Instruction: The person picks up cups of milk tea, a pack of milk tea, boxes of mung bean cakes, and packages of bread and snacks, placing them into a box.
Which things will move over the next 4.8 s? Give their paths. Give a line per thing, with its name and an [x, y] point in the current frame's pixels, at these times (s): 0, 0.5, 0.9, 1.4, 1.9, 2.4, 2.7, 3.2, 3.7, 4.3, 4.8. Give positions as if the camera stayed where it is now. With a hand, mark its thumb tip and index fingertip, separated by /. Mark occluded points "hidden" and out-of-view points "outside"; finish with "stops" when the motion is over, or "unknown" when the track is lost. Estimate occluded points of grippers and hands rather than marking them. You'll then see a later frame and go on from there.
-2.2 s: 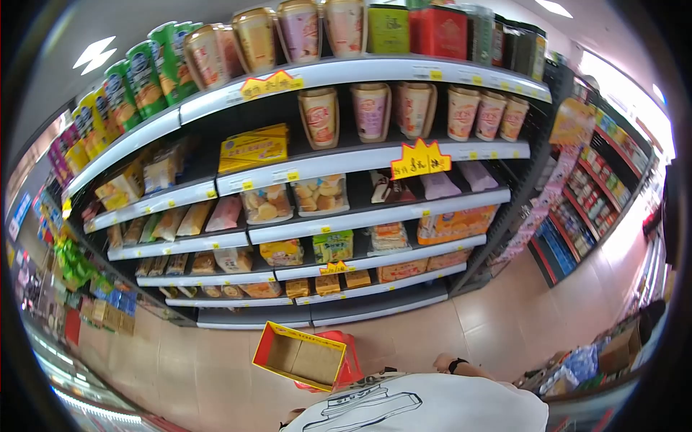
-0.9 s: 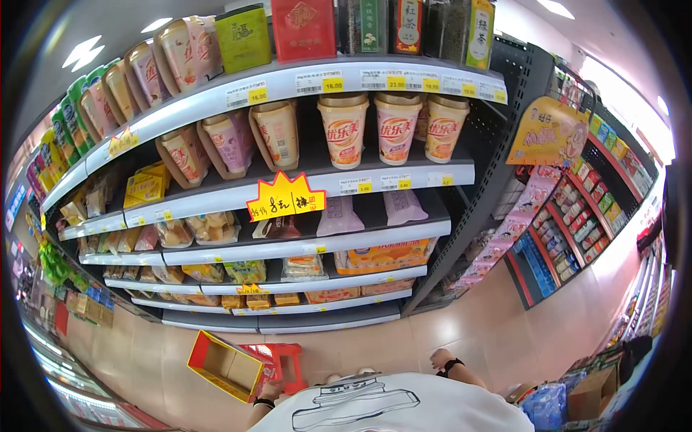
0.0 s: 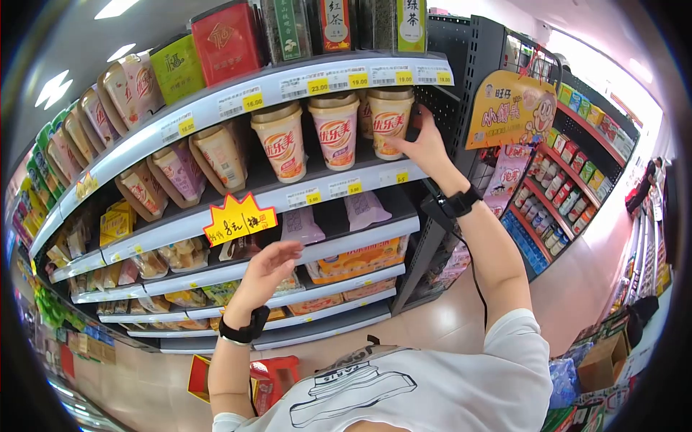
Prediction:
yellow milk tea cup: [390, 122] [397, 120] [380, 210] [282, 324] [272, 370] [270, 366] [272, 388] [249, 431] [210, 419] [223, 421] [226, 401]
yellow milk tea cup: [365, 117] [365, 117] [365, 117] [375, 112] [375, 112] [414, 152] [404, 222] [289, 333] [227, 375] [239, 390] [248, 385]
left hand: [294, 265]/[298, 246] [360, 212]/[352, 173] [407, 245]/[369, 172] [311, 336]/[279, 310] [293, 372]/[262, 360] [288, 368]/[256, 362] [289, 384]/[253, 389] [261, 425]/[236, 431] [218, 417]/[200, 419] [231, 416]/[215, 422] [234, 400]/[215, 399]
right hand: [391, 140]/[420, 106] [391, 151]/[399, 117] [395, 235]/[382, 186] [379, 107]/[391, 75] [364, 96]/[368, 74] [408, 160]/[430, 120] [416, 244]/[440, 168] [292, 343]/[268, 313] [232, 380]/[210, 360] [243, 392]/[225, 383] [255, 387]/[235, 380]

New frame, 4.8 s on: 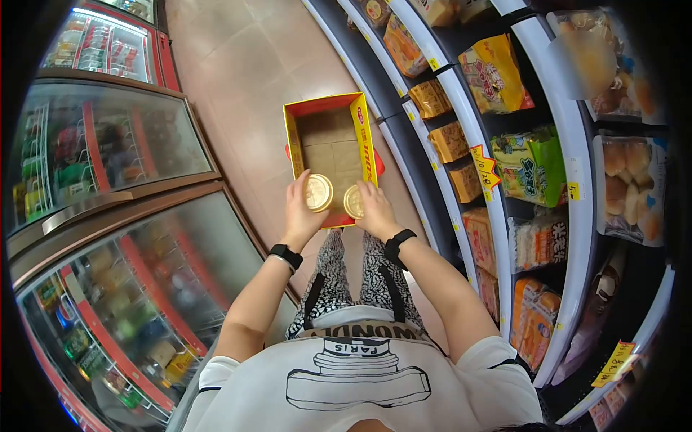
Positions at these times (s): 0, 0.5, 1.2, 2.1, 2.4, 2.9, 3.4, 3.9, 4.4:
yellow milk tea cup: [317, 193] [326, 196] [326, 199] [324, 205] stops
left hand: [326, 206]/[308, 173] [320, 204]/[322, 179] [321, 206]/[326, 184] [297, 231]/[301, 201] [341, 224]/[357, 198] [573, 384]/[590, 388] unknown
right hand: [360, 218]/[359, 184] [349, 195]/[346, 183] [347, 200]/[344, 185] [454, 302]/[465, 287] [489, 368]/[502, 363] unknown

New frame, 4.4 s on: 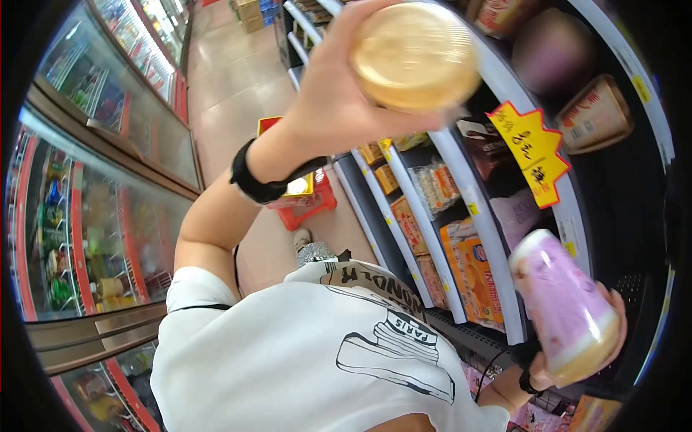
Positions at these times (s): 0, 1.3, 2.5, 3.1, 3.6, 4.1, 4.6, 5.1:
orange milk tea cup: [414, 59] [269, 153] [279, 182] [274, 164] stops
purple milk tea cup: [564, 307] [289, 145] [293, 170] stops
pink milk tea multipack: [595, 116] [595, 116] [595, 116] [595, 116] [595, 116] [595, 116] [595, 116] [609, 152]
left hand: [428, 126]/[401, 7] [264, 151]/[262, 131] [282, 177]/[275, 159] [268, 163]/[269, 146] [269, 165]/[269, 147] [324, 167]/[331, 147] [537, 112]/[550, 78] [587, 170]/[599, 151]
right hand: [549, 343]/[622, 300] [292, 148]/[289, 130] [291, 168]/[290, 161] [300, 153]/[299, 142] [377, 151]/[399, 134] [561, 173]/[611, 169] [589, 162]/[623, 163] [599, 141]/[616, 159]

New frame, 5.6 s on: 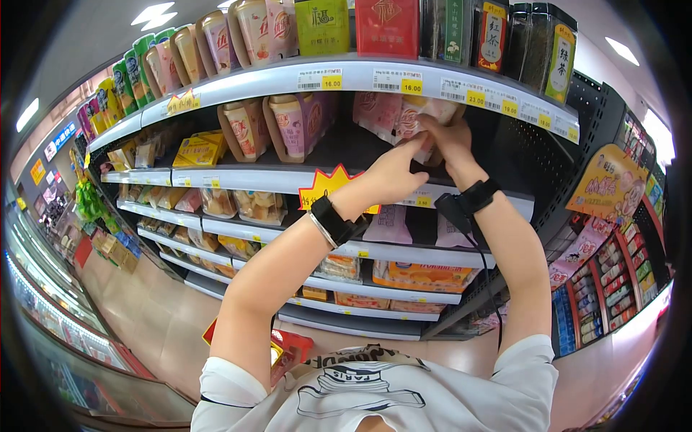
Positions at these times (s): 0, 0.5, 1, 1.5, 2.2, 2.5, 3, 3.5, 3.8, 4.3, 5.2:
pink milk tea multipack: [405, 124] [457, 157] [337, 269] [247, 344] [207, 325] [212, 324] [223, 323] [218, 327] stops
purple milk tea multipack: [297, 125] [297, 125] [297, 125] [297, 125] [297, 125] [297, 125] [297, 125] [297, 125] [297, 125] [296, 126] [329, 119]
left hand: [424, 174]/[422, 131] [365, 176]/[345, 146] [296, 295]/[292, 262] [236, 363]/[233, 354] [170, 403]/[173, 402] [180, 416]/[183, 416] [187, 420]/[189, 422] [178, 369]/[178, 365] [186, 312]/[187, 303] [240, 185]/[239, 152] [311, 169]/[319, 137]
right hand: [422, 118]/[437, 113] [523, 166]/[506, 160] [436, 252]/[419, 247] [276, 325]/[273, 314] [217, 324]/[224, 305] [220, 326]/[226, 310] [229, 330]/[236, 316] [239, 322]/[245, 304] [248, 249]/[252, 226] [276, 151]/[303, 118] [313, 120]/[351, 103]

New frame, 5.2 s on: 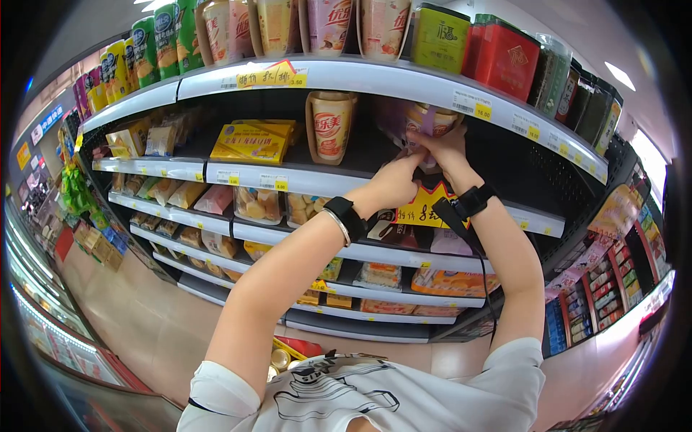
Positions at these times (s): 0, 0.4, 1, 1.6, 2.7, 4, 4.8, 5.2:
purple milk tea multipack: [419, 132] [429, 129] [441, 166] [290, 300] [236, 350] [243, 357] stops
left hand: [417, 184]/[424, 151] [387, 172]/[382, 138] [370, 150]/[359, 143] [233, 324]/[238, 311] [188, 420]/[191, 416] [205, 362]/[210, 354] [252, 304]/[254, 289] [205, 297]/[211, 283]
right hand: [414, 131]/[444, 121] [459, 122]/[468, 121] [511, 179]/[494, 174] [331, 283]/[327, 274] [230, 355]/[233, 335] [280, 288]/[292, 256] [305, 130]/[366, 95] [307, 126]/[362, 108]

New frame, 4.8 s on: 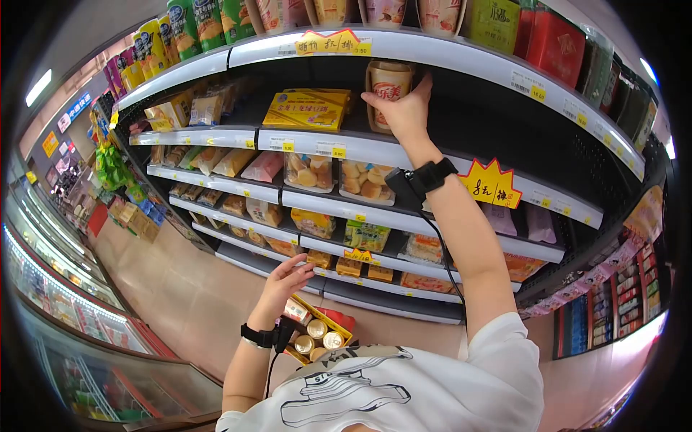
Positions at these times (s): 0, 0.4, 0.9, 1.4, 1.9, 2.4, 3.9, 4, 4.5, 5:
orange milk tea multipack: [389, 95] [393, 89] [421, 99] [405, 192] [297, 305] [312, 330] [321, 336] stops
left hand: [302, 271]/[304, 256] [254, 263]/[260, 249] [252, 255]/[261, 241] [247, 253]/[262, 245] [255, 311]/[259, 303] [276, 342]/[277, 337] [258, 375]/[258, 374] [257, 376]/[257, 374] [249, 375]/[250, 372] [245, 369]/[245, 365]
right hand: [365, 98]/[425, 68] [365, 95]/[420, 80] [440, 99]/[451, 102] [468, 230]/[456, 213] [327, 295]/[325, 282] [327, 319]/[326, 304] [319, 317]/[327, 307] [323, 314]/[335, 307] [378, 352]/[388, 352] [359, 368]/[368, 367]

